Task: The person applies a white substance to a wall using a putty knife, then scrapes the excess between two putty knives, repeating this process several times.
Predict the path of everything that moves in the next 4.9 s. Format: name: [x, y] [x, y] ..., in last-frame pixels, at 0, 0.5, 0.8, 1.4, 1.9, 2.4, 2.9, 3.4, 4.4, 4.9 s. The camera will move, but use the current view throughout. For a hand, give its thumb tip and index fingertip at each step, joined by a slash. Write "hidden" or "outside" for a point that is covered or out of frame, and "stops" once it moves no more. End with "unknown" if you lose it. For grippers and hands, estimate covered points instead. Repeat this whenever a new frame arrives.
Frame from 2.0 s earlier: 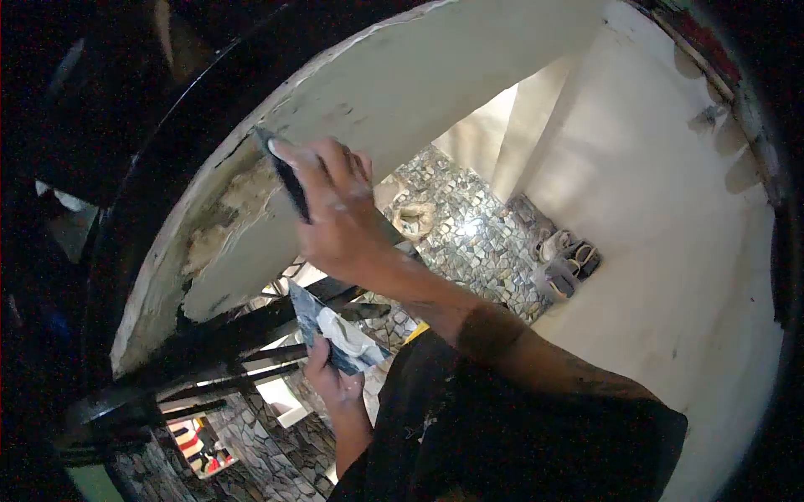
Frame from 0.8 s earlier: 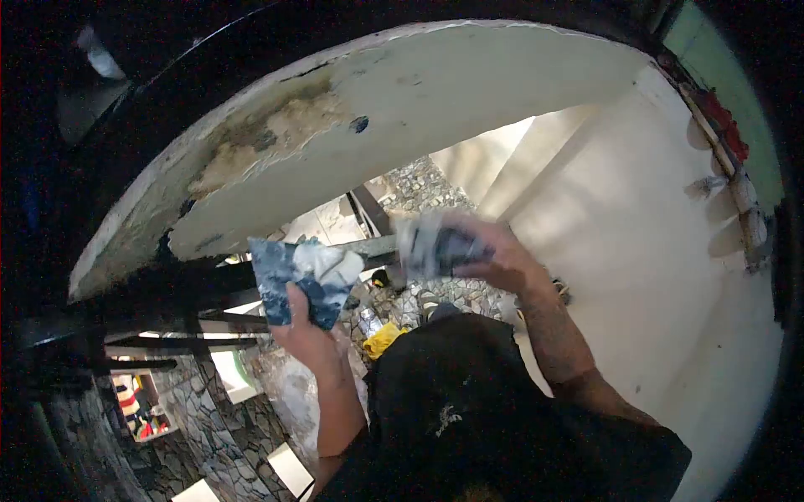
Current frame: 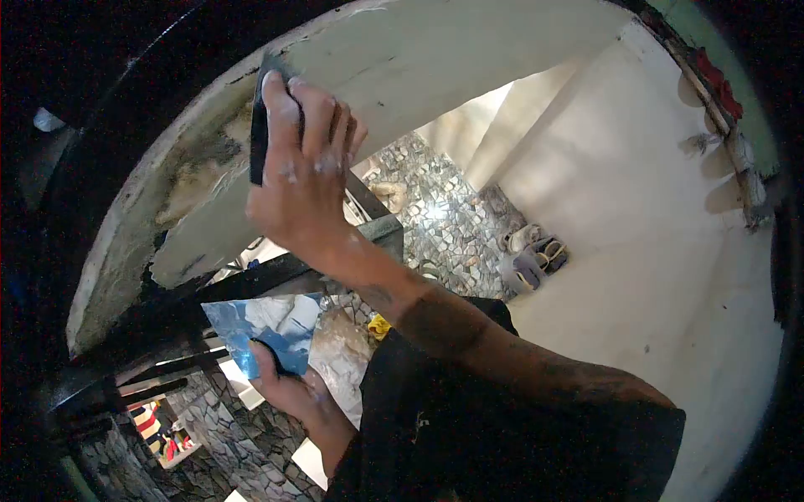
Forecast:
wide steel putty knife: [266, 331] [273, 330] [270, 334] [295, 317] [314, 296] [282, 311] [307, 320] [318, 315] [316, 320] [324, 315]
wide steel putty knife: [263, 115] [412, 53] [327, 71] [337, 305] [364, 290] [427, 237] [493, 124] [483, 136] [336, 140] [446, 119]
left hand: [251, 345]/[252, 326] [256, 342]/[251, 325] [253, 348]/[254, 330] [278, 328]/[278, 312] [301, 303]/[295, 294] [261, 328]/[262, 311] [280, 335]/[292, 320] [293, 326]/[299, 315] [287, 329]/[299, 314] [298, 323]/[301, 308]
right hand: [280, 151]/[288, 75] [394, 81]/[430, 39] [303, 108]/[356, 38] [350, 322]/[314, 302] [396, 317]/[362, 294] [446, 253]/[426, 213] [492, 137]/[507, 101] [481, 140]/[496, 112] [349, 183]/[364, 115] [443, 115]/[459, 98]

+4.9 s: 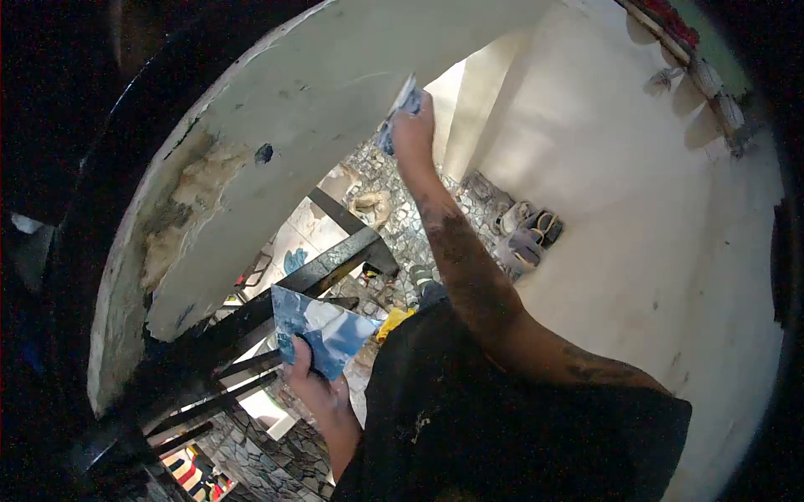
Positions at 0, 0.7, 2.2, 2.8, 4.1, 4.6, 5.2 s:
wide steel putty knife: [320, 330] [312, 330] [324, 319] [327, 333] [327, 317] [353, 322] [338, 344]
wide steel putty knife: [401, 115] [294, 137] [380, 87] [425, 77] [408, 219] [399, 47] [476, 44]
left hand: [296, 342]/[298, 328] [286, 342]/[293, 326] [305, 328]/[302, 308] [304, 345]/[307, 326] [297, 325]/[303, 303] [328, 329]/[327, 309] [315, 357]/[319, 338]
right hand: [396, 112]/[408, 92] [297, 176]/[305, 114] [364, 119]/[394, 72] [413, 101]/[432, 65] [428, 218]/[403, 205] [386, 71]/[415, 32] [457, 59]/[475, 30]

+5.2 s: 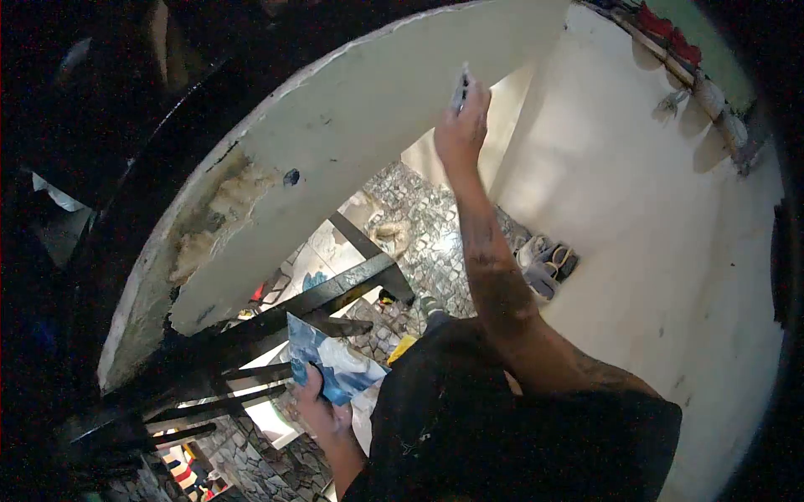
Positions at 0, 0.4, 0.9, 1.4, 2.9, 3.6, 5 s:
wide steel putty knife: [329, 360] [331, 356] [335, 348] [331, 355] [335, 322] [397, 294] [494, 296]
wide steel putty knife: [460, 90] [380, 71] [253, 207] [440, 97] [385, 313] [433, 275] hidden
left hand: [307, 369]/[313, 353] [310, 364]/[316, 351] [307, 356]/[317, 341] [318, 364]/[312, 350] [322, 322]/[324, 310] [381, 289]/[387, 284] [489, 290]/[486, 288]
right hand: [442, 107]/[459, 77] [370, 96]/[398, 54] [282, 221]/[268, 164] [430, 119]/[445, 88] [404, 322]/[377, 308] [468, 281]/[422, 267] [541, 333]/[539, 324]

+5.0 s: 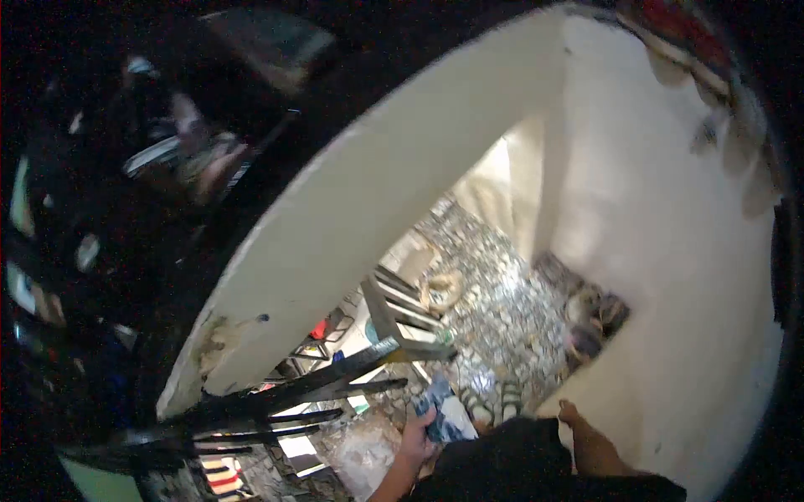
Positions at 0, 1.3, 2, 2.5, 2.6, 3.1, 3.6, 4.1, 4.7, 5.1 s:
wide steel putty knife: [442, 412] [381, 436] [321, 463] [335, 460] [341, 461] [368, 462] [375, 448] [360, 446] [368, 437] [374, 441]
wide steel putty knife: hidden [461, 383] [403, 427] [366, 443] [369, 441] [385, 439] [408, 432] [424, 397] [401, 418] [390, 450]
left hand: [434, 409]/[441, 401] [377, 441]/[380, 437] [314, 469]/[321, 464] [331, 470]/[326, 466] [338, 471]/[328, 466] [373, 475]/[360, 466] [373, 465]/[373, 454] [347, 447]/[350, 439] [359, 438]/[361, 432] [368, 442]/[373, 433]
right hand: [555, 411]/[555, 401] [481, 399]/[458, 390] [410, 436]/[403, 415] [371, 450]/[372, 440] [372, 447]/[373, 439] [385, 443]/[387, 436] [413, 434]/[410, 427] [431, 409]/[430, 399] [409, 434]/[398, 419] [404, 456]/[378, 453]

